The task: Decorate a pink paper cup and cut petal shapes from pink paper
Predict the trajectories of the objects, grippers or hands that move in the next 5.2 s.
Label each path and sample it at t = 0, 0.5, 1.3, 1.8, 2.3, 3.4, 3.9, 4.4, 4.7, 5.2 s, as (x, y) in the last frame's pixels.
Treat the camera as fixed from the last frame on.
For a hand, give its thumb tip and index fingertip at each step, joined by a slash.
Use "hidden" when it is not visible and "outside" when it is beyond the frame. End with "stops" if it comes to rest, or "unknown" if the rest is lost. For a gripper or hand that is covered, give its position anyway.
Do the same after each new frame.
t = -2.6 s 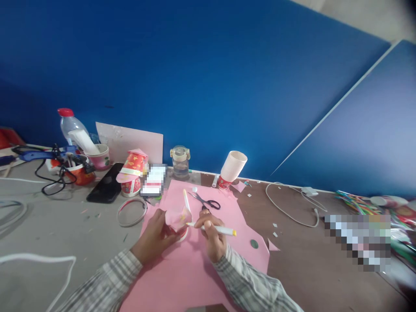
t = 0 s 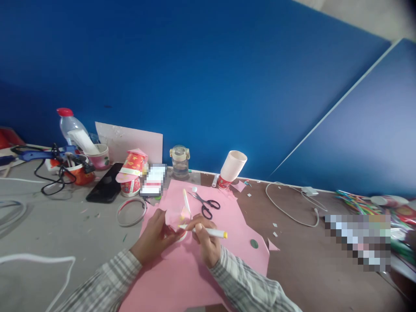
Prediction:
white marker with yellow end: (205, 231) (204, 226) (210, 217) (211, 211) (205, 215) hidden (197, 217) (203, 222) (199, 223) (203, 212)
right hand: (198, 223)/(186, 231) (201, 218)/(188, 229) (211, 207)/(198, 217) (209, 207)/(204, 200) (201, 210)/(195, 204) unknown

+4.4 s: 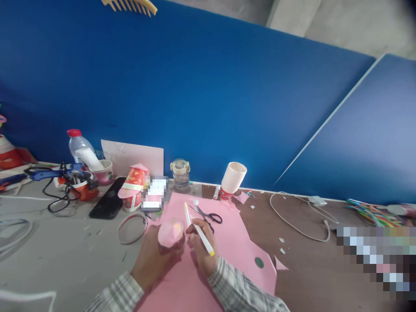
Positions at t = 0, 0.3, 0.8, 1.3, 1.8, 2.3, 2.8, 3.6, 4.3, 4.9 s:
white marker with yellow end: (203, 239) (200, 240) (203, 228) (205, 227) (203, 232) (201, 237) (203, 232) (205, 228) (209, 224) (201, 236)
right hand: (192, 235)/(193, 223) (188, 241)/(191, 223) (193, 232)/(194, 218) (194, 231)/(198, 218) (191, 236)/(196, 221) (186, 236)/(191, 225) (187, 237)/(191, 226) (190, 232)/(195, 226) (199, 222)/(200, 216) (190, 234)/(192, 221)

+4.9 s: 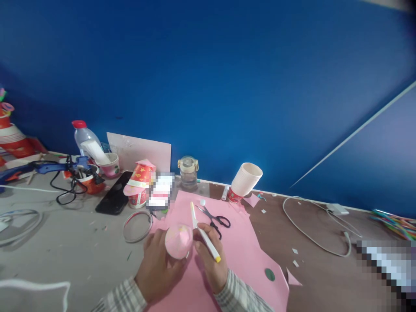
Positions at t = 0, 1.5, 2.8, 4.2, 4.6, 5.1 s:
white marker with yellow end: (209, 244) (208, 267) (208, 266) (209, 270) (207, 274) (208, 268)
left hand: (185, 253)/(182, 237) (185, 255)/(178, 243) stops
right hand: (197, 241)/(199, 227) (199, 263)/(192, 255) (199, 264)/(193, 254) stops

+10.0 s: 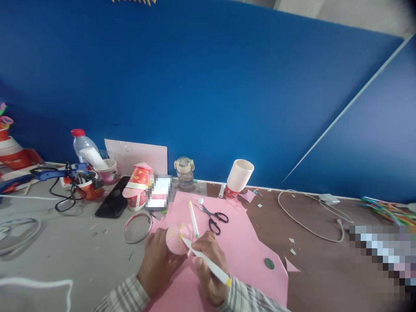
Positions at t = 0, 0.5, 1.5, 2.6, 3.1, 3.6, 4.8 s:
right hand: (198, 258)/(192, 251) (194, 259)/(188, 254) (193, 261)/(188, 254) (193, 256)/(189, 249) (193, 256)/(188, 248) (192, 258)/(187, 249) (196, 267)/(190, 256)

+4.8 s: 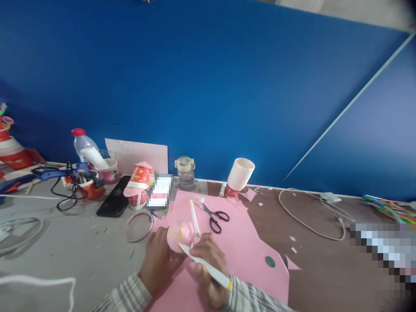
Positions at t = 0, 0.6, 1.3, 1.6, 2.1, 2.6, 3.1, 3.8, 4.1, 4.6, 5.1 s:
white marker with yellow end: (205, 265) (210, 261) (212, 257) (211, 258) (210, 262) (207, 265) (209, 262) (207, 263) (206, 265) (209, 261) (207, 263)
left hand: (186, 250)/(179, 241) (186, 248)/(176, 236) stops
right hand: (197, 265)/(191, 254) (203, 257)/(195, 254) (205, 250)/(197, 249) (203, 254)/(196, 251) (202, 254)/(195, 251) (198, 259)/(192, 255) (198, 258)/(192, 253) (196, 259)/(191, 254) (196, 258)/(190, 254) stops

